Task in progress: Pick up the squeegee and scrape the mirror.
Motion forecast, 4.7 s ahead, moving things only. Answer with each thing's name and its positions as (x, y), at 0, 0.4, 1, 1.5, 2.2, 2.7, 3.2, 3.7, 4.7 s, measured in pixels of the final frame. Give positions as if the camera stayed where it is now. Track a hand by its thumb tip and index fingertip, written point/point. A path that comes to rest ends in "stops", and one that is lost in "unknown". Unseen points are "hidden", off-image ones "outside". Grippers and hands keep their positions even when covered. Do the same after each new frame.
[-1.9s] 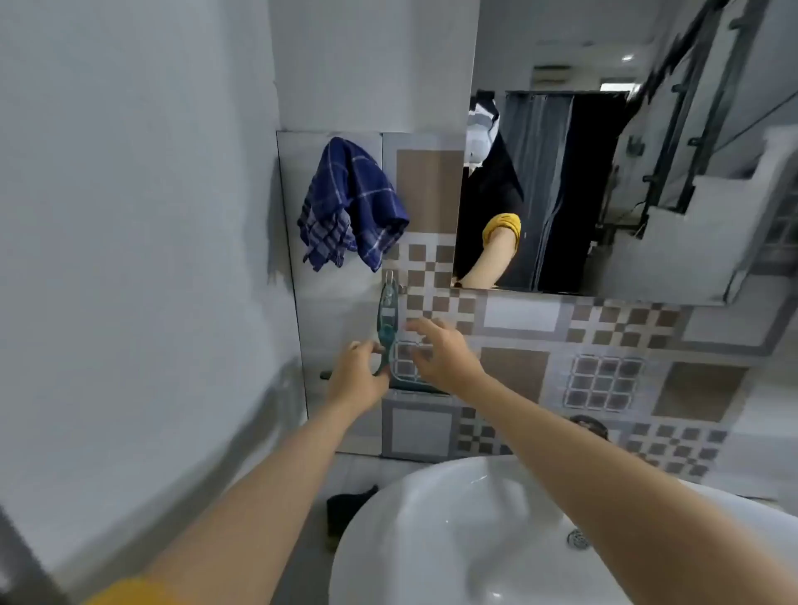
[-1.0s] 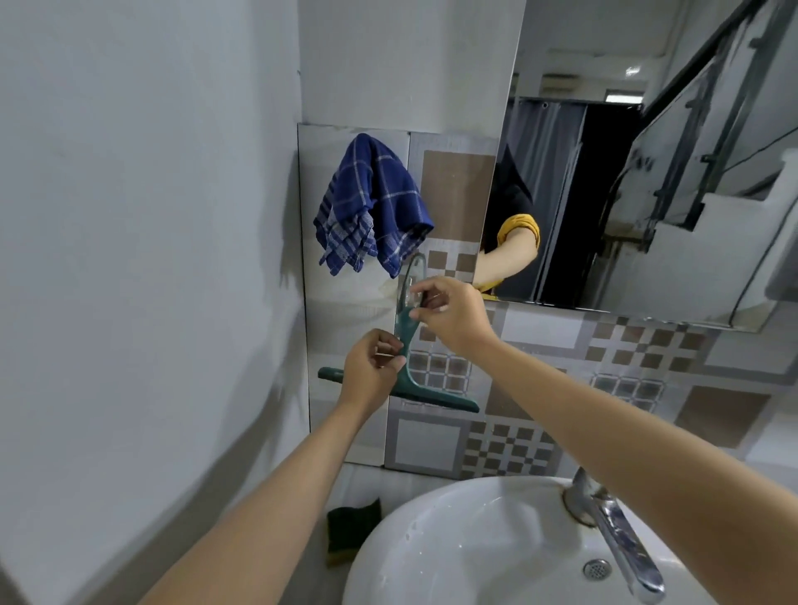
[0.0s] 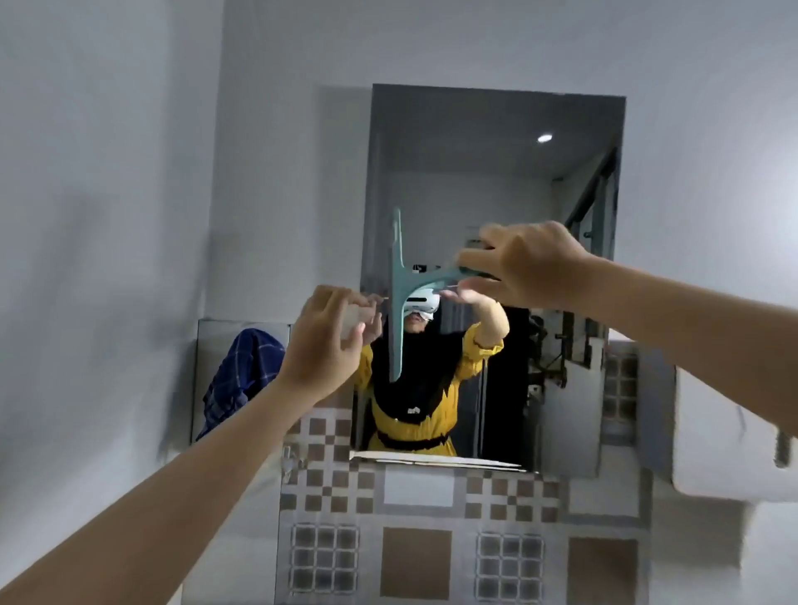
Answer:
teal squeegee: (418, 279) (409, 146) (403, 143) (506, 142) (610, 169) (534, 210) (387, 228) (426, 235) (580, 268)
left hand: (358, 327)/(358, 304) (368, 339)/(361, 271) (366, 351)/(362, 277) (368, 355)/(362, 275) (366, 356)/(360, 275) (366, 353)/(358, 274) (368, 354)/(354, 276) (364, 381)/(359, 303) (358, 379)/(352, 305)
right hand: (463, 286)/(466, 261) (439, 147)/(450, 130) (434, 139)/(434, 122) (542, 143)/(542, 128) (626, 190)/(636, 192) (523, 225)/(532, 227) (384, 247)/(394, 244) (456, 263)/(458, 246) (605, 306)/(610, 292)

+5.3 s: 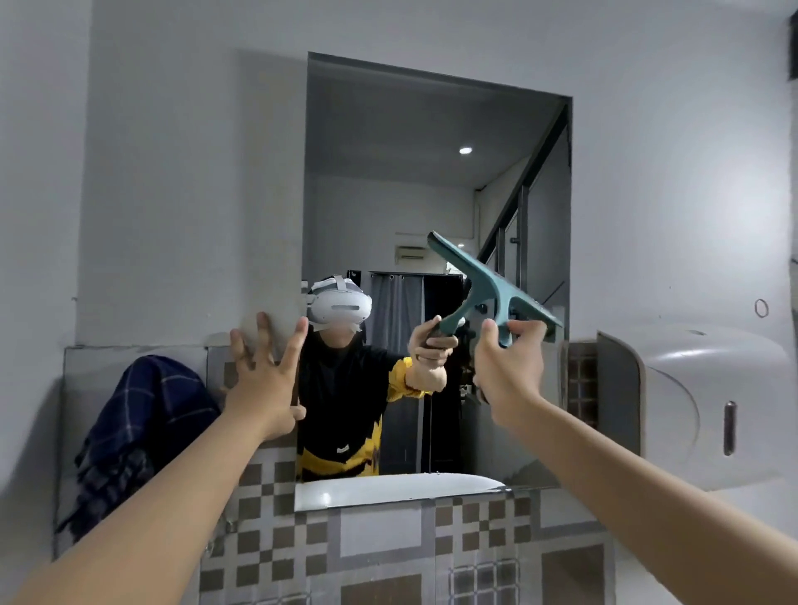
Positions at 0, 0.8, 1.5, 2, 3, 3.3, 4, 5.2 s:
teal squeegee: (503, 303) (356, 322) (496, 332) (544, 360) (345, 387) (353, 399) (439, 403) (522, 481)
left hand: (302, 404)/(299, 314) (308, 446)/(296, 366) (307, 461)/(297, 374) (305, 465)/(293, 378) (303, 497)/(296, 416) (302, 502)/(296, 430) (298, 498)/(292, 441) (296, 503)/(293, 443)
right hand: (488, 316)/(501, 323) (362, 374)/(377, 358) (529, 377)/(531, 353) (553, 410)/(564, 402) (325, 425)/(347, 421) (349, 462)/(365, 446) (472, 457)/(474, 426) (517, 527)/(527, 530)

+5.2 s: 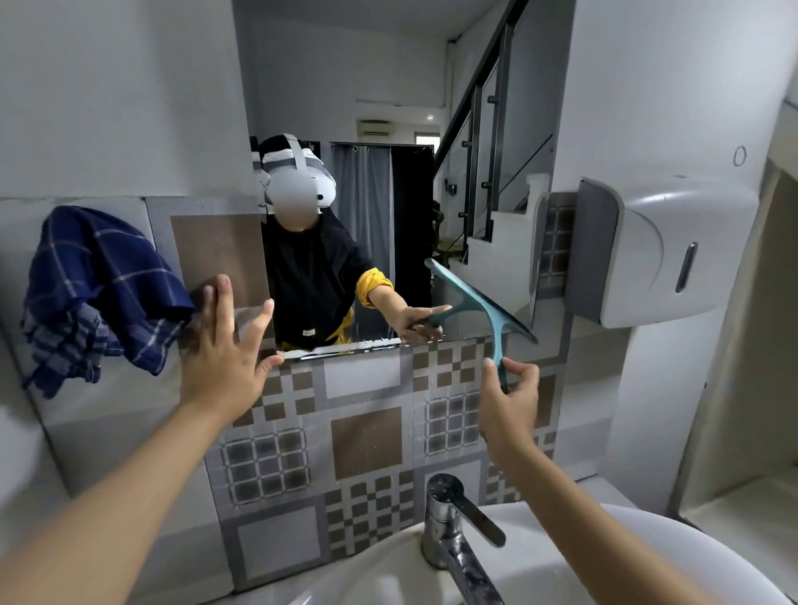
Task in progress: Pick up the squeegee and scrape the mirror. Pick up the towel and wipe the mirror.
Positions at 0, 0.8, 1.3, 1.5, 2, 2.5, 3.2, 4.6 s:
teal squeegee: (495, 322) (365, 337) (359, 370) (361, 378) (370, 411) (316, 424) (226, 448) (215, 468)
left hand: (278, 357)/(266, 303) (246, 384)/(241, 299) (233, 374)/(238, 297) (235, 376)/(238, 297) (293, 371)/(281, 315) (314, 433)/(328, 423) (221, 450)/(220, 403) (161, 340)/(81, 292)
right hand: (488, 359)/(497, 362) (326, 369)/(344, 370) (342, 432)/(352, 430) (345, 441)/(356, 435) (372, 461)/(387, 446) (358, 473)/(343, 424) (241, 370)/(245, 315) (128, 234)/(139, 214)

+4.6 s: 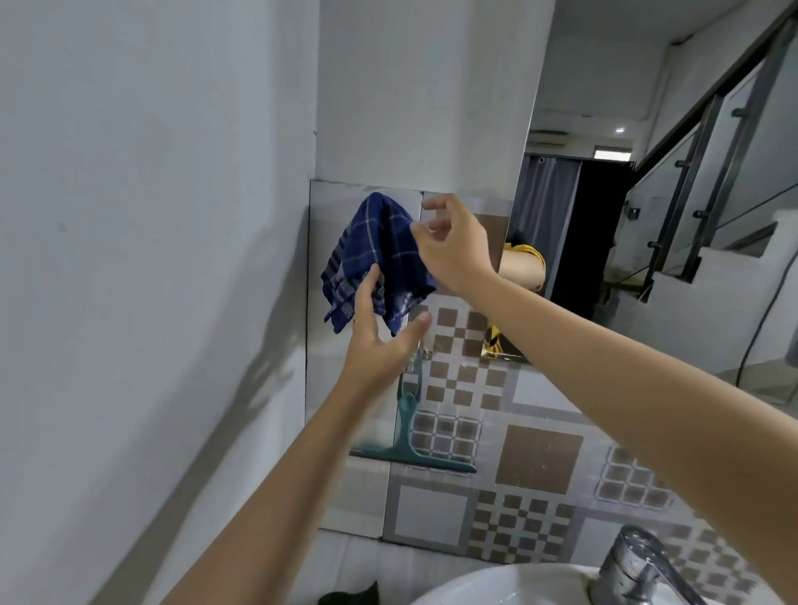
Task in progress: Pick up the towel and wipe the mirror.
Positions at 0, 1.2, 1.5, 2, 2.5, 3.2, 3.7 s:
blue plaid towel: (375, 259) (436, 273) (486, 316) (662, 326) outside outside outside
left hand: (431, 312)/(383, 261) (418, 194)/(418, 183) (500, 273)/(500, 227) (727, 258)/(739, 194) outside outside (624, 149)/outside
right hand: (415, 221)/(422, 206) (451, 206)/(455, 172) (569, 290)/(584, 251) outside outside outside outside

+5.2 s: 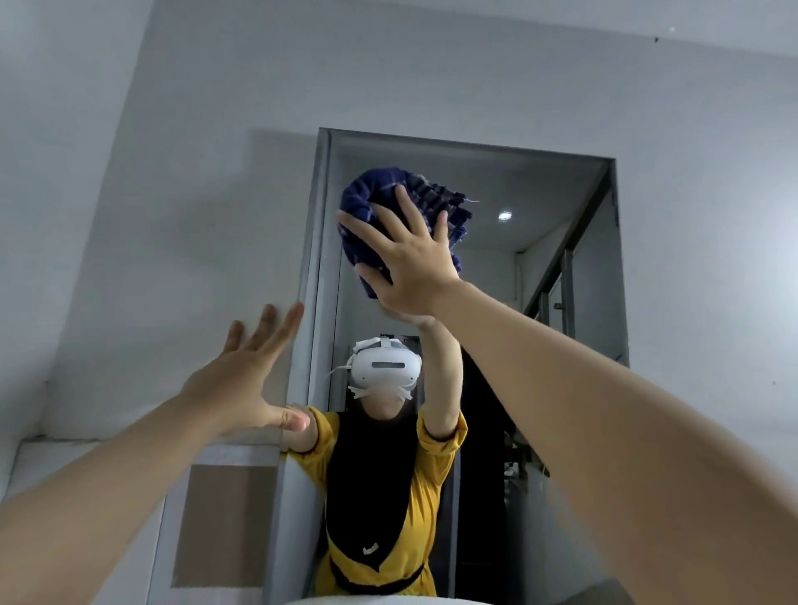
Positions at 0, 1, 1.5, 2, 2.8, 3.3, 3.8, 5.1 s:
blue plaid towel: (399, 225) (542, 317) (371, 274) (357, 304) (594, 348) (525, 403) (354, 366) (559, 514)
left hand: (310, 427)/(298, 299) (309, 425)/(298, 330) (270, 515)/(275, 399) (276, 527)/(284, 413) (283, 526)/(277, 413) (280, 554)/(279, 453) (278, 593)/(272, 469) (277, 590)/(274, 480)
right hand: (361, 260)/(345, 210) (473, 323)/(505, 273) (312, 314)/(313, 251) (316, 367)/(298, 310) (529, 375)/(551, 322) (449, 389)/(490, 347) (290, 415)/(293, 359) (490, 509)/(527, 466)

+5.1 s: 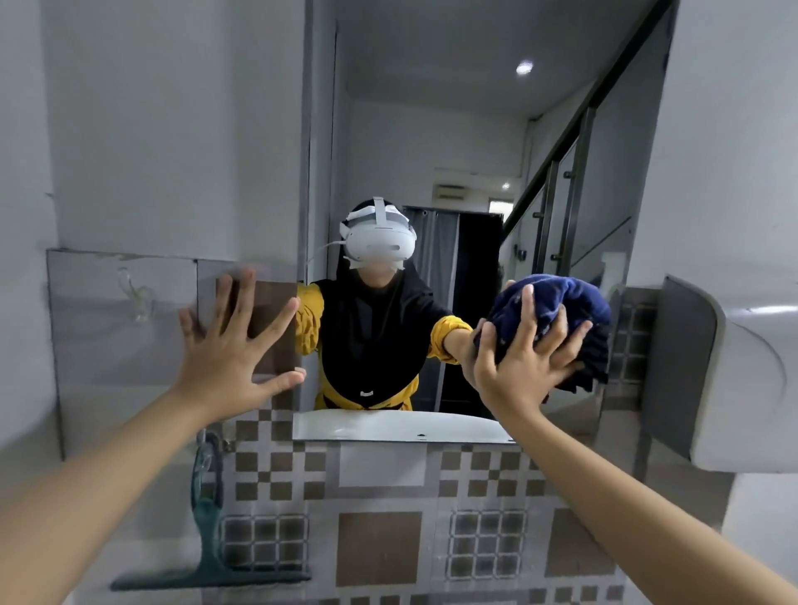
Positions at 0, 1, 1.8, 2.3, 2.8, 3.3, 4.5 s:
blue plaid towel: (549, 327) (342, 296) (555, 335) (526, 382) (390, 340) (428, 375) (333, 419)
left hand: (306, 374)/(294, 296) (301, 408)/(285, 326) (298, 413)/(287, 336) (300, 413)/(287, 336) (294, 416)/(287, 334) (293, 415)/(285, 336) (282, 403)/(281, 334)
right hand: (487, 324)/(526, 290) (308, 347)/(282, 306) (505, 364)/(519, 322) (469, 380)/(507, 349) (330, 366)/(339, 324) (382, 414)/(378, 379) (281, 444)/(324, 392)

